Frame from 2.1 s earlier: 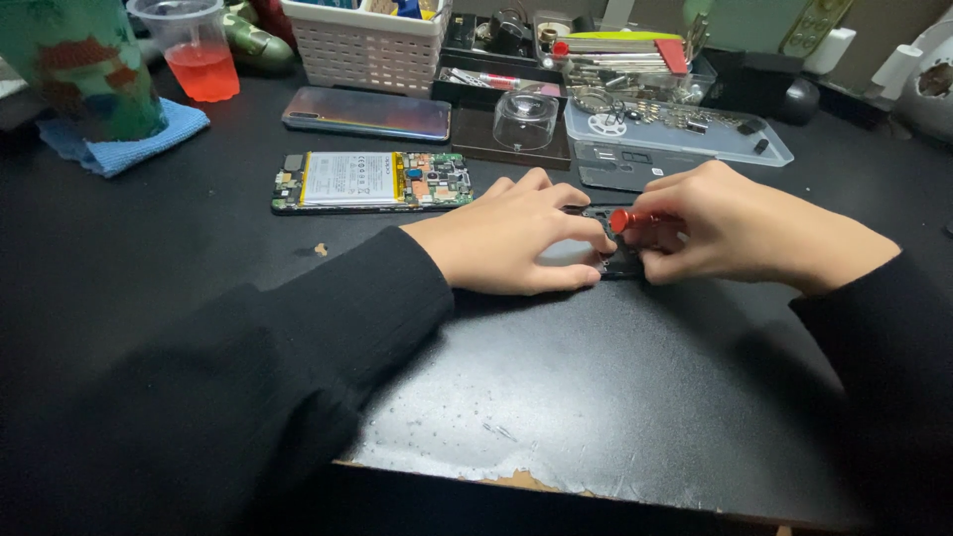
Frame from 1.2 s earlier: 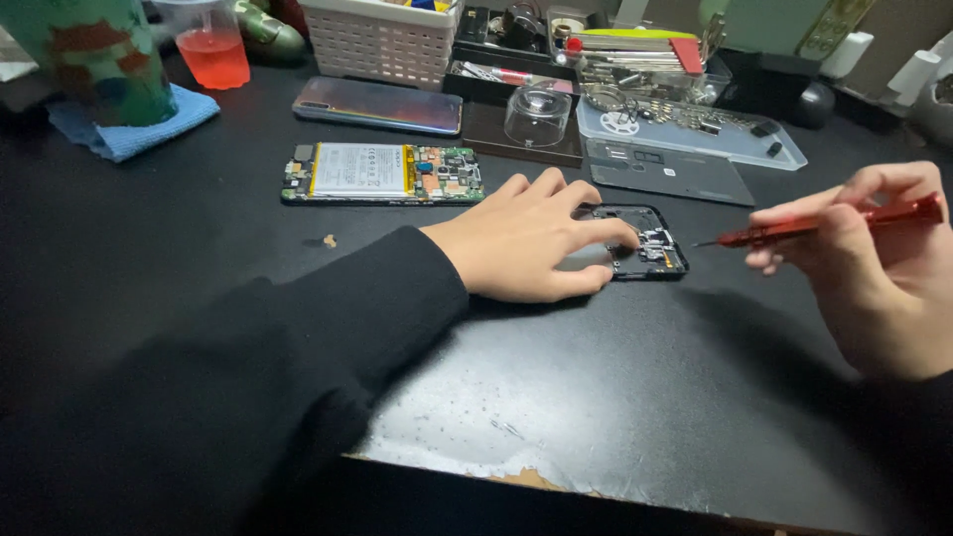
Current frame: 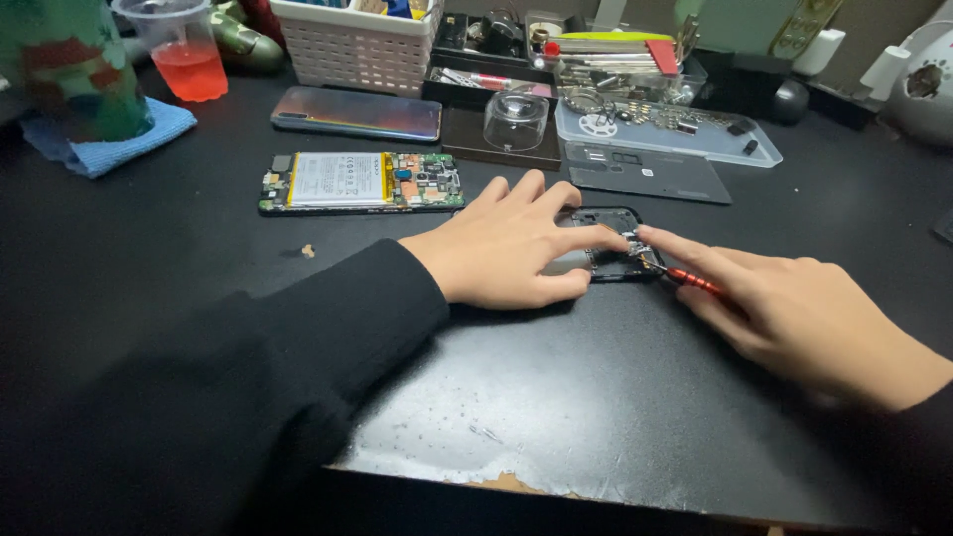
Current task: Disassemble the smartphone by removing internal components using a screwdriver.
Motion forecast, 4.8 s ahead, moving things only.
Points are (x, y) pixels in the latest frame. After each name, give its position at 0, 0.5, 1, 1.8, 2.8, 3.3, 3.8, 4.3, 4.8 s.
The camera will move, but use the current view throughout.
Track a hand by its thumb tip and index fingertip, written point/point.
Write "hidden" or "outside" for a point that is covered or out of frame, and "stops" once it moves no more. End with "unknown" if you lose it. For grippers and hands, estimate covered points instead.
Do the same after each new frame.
red precision screwdriver: (700, 283) (710, 286) (714, 185) (695, 168) (708, 221) (720, 179) (776, 167) (694, 204) (682, 191)
left hand: (587, 270)/(629, 242) (588, 272)/(629, 228) (589, 272)/(625, 225) (588, 275)/(621, 230) (589, 274)/(615, 236) (589, 277)/(613, 240) (589, 278)/(616, 241) (588, 285)/(611, 236) (588, 281)/(606, 233)
right hand: (686, 300)/(643, 231) (693, 299)/(643, 246) (702, 182)/(667, 149) (674, 172)/(657, 139) (704, 227)/(686, 208) (746, 174)/(748, 157) (796, 87)/(782, 110) (628, 233)/(640, 222) (627, 237)/(658, 224)

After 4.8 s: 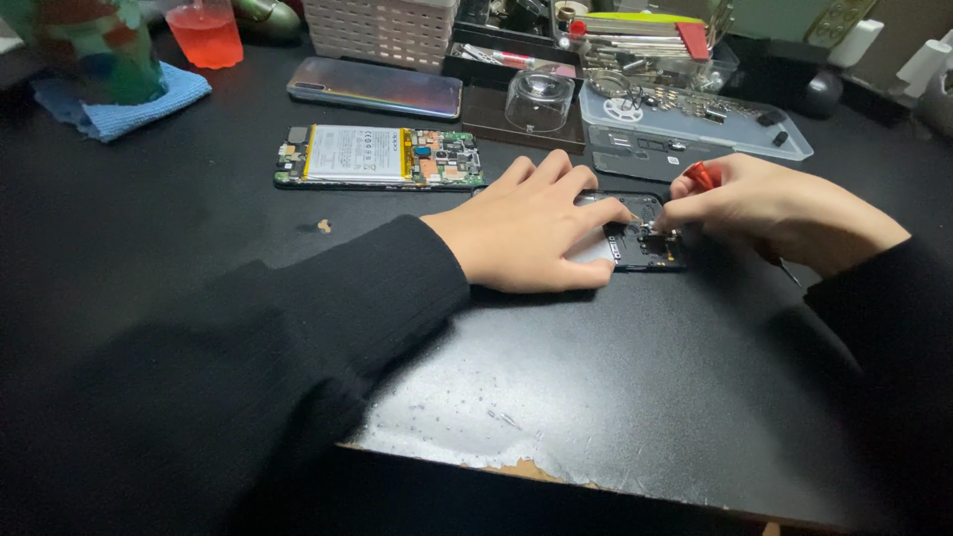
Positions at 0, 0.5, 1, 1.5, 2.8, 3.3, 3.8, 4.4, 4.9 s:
red precision screwdriver: (710, 182) (722, 180) (736, 196) (735, 200) (758, 200) (797, 148) (751, 141) (735, 136) (723, 141)
small black phone component: hidden hidden hidden (678, 226) (686, 229) (731, 150) (717, 151) (694, 152) hidden
right hand: (650, 227)/(683, 214) (663, 216)/(679, 210) (681, 237)/(675, 227) (688, 242)/(680, 231) (706, 243)/(695, 232) (736, 164)/(749, 165) (697, 156)/(722, 169) (790, 58)/(740, 96) (748, 91)/(729, 127)

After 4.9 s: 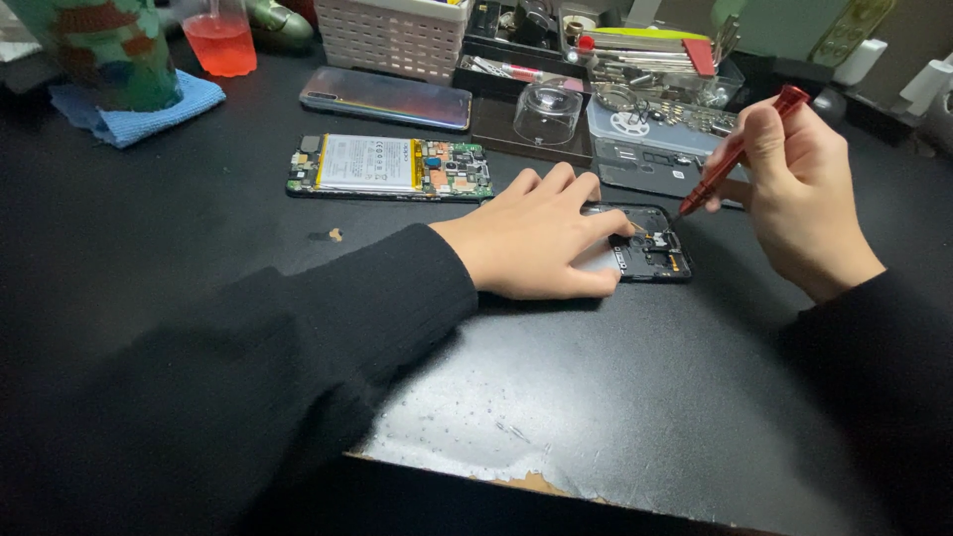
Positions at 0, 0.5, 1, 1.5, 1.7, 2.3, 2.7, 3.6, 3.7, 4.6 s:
right hand: (757, 110)/(738, 144) (724, 127)/(717, 134) (738, 132)/(781, 109) (692, 180)/(781, 105) (702, 166)/(763, 103) (684, 175)/(765, 95) (701, 165)/(759, 96) (688, 168)/(768, 98) (694, 163)/(768, 96) (691, 160)/(760, 93)

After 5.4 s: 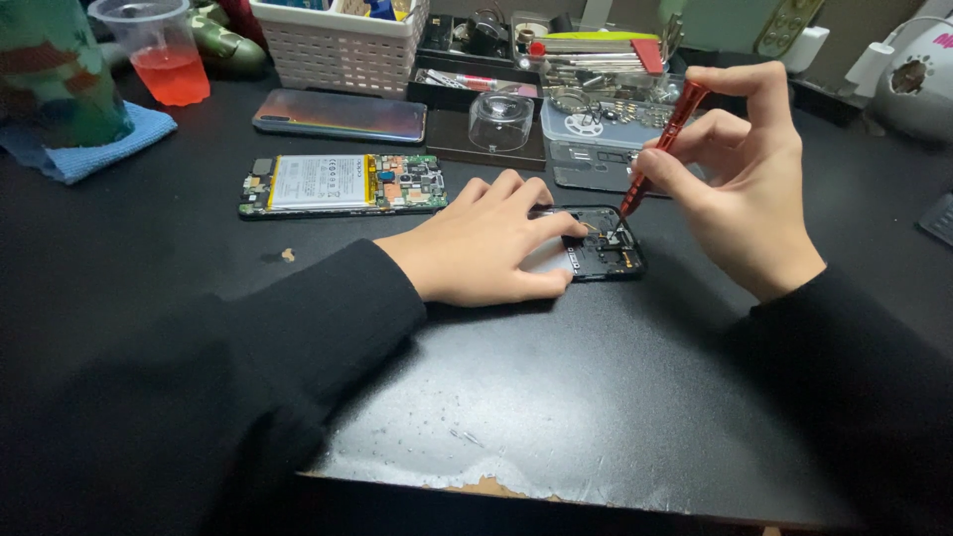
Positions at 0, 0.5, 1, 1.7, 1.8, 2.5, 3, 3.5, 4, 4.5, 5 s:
red precision screwdriver: (658, 150) (659, 153) (651, 153) (654, 158) (654, 155) (654, 158) (659, 159) (658, 157) (666, 154) (659, 197) (620, 214)
right hand: (638, 154)/(691, 88) (628, 158)/(700, 92) (638, 153)/(680, 89) (638, 154)/(687, 94) (641, 151)/(684, 92) (633, 162)/(687, 92) (630, 168)/(699, 95) (657, 162)/(688, 98) (655, 162)/(697, 94) (604, 233)/(627, 237) (605, 236)/(628, 242)

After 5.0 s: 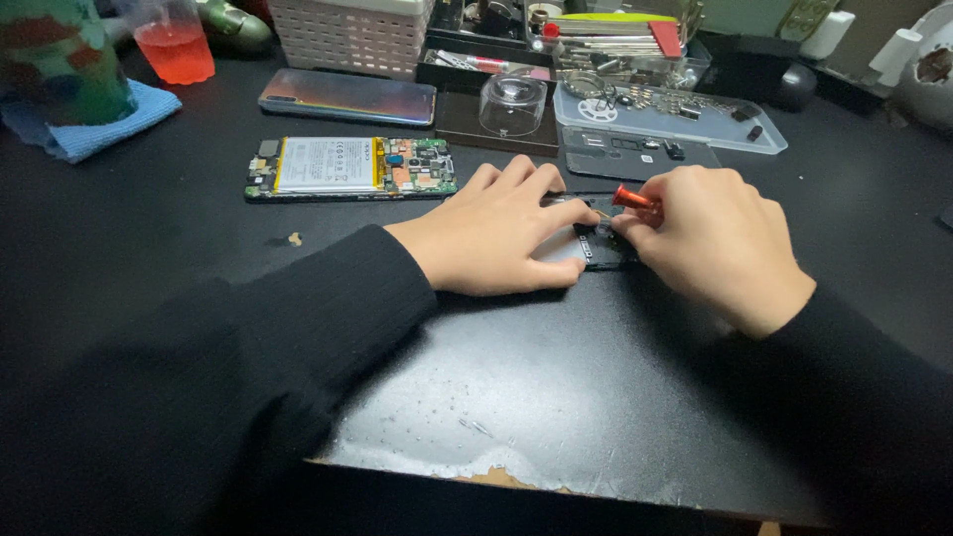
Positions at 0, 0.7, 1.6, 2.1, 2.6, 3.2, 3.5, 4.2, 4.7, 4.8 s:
red precision screwdriver: (637, 201) (635, 189) (645, 195) (646, 188) (698, 158) (703, 153) (706, 149) (710, 155) (706, 163) (704, 166)
black phone frame with silver panel: (569, 243) (585, 254) stops
left hand: (582, 270)/(600, 219) (609, 277)/(601, 228) stops
right hand: (621, 223)/(644, 230) (654, 212)/(676, 228) (632, 213)/(678, 240) (631, 204)/(684, 231) (674, 168)/(719, 192) (669, 164)/(713, 187) (675, 156)/(694, 193) (674, 181)/(672, 175) (678, 181)/(659, 168) (680, 181)/(657, 166)

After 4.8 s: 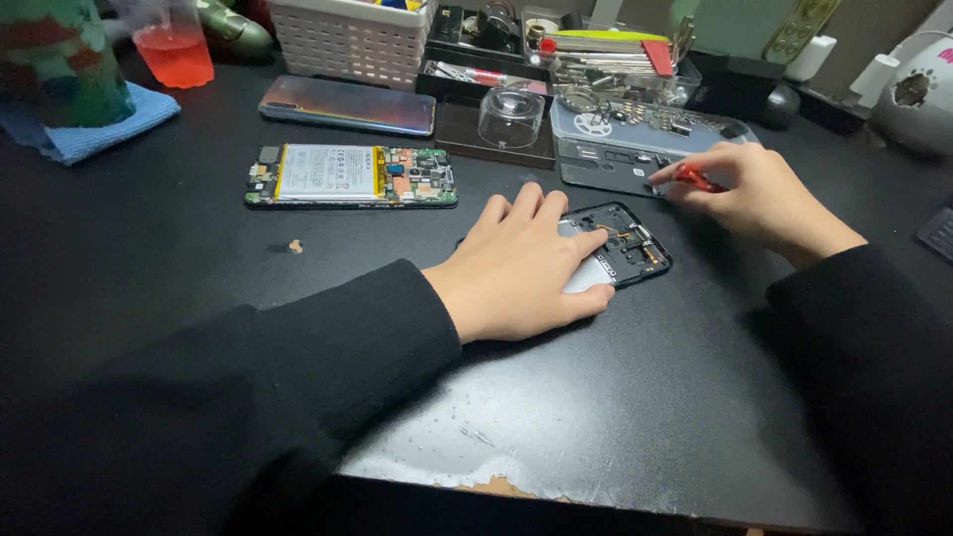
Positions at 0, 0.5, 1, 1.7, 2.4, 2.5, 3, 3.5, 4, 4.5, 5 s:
red precision screwdriver: (697, 179) (702, 171) (699, 170) (699, 171) (707, 166) (705, 168) (710, 166) (711, 167) (724, 148) (733, 138) (744, 140)
small silver metal bracket: (658, 188) (671, 186) (665, 185) (669, 177) (666, 178) (664, 181) (669, 179) (665, 177) (676, 161) hidden hidden
left hand: (612, 290)/(604, 236) (613, 288)/(607, 231) (613, 290)/(607, 232) (614, 292)/(606, 234) (615, 291)/(607, 236) (614, 291)/(606, 236) (614, 292)/(607, 237) (614, 289)/(607, 236) (635, 239)/(615, 192) (674, 137)/(653, 137) (670, 115)/(662, 135)
right hand: (674, 192)/(652, 178) (669, 186)/(673, 181) (665, 188)/(667, 181) (667, 181)/(682, 180) (663, 185)/(673, 182) (664, 189)/(672, 182) (676, 175)/(676, 176) (672, 180)/(670, 175) (683, 148)/(679, 161) (684, 133)/(678, 149) (694, 133)/(690, 151)

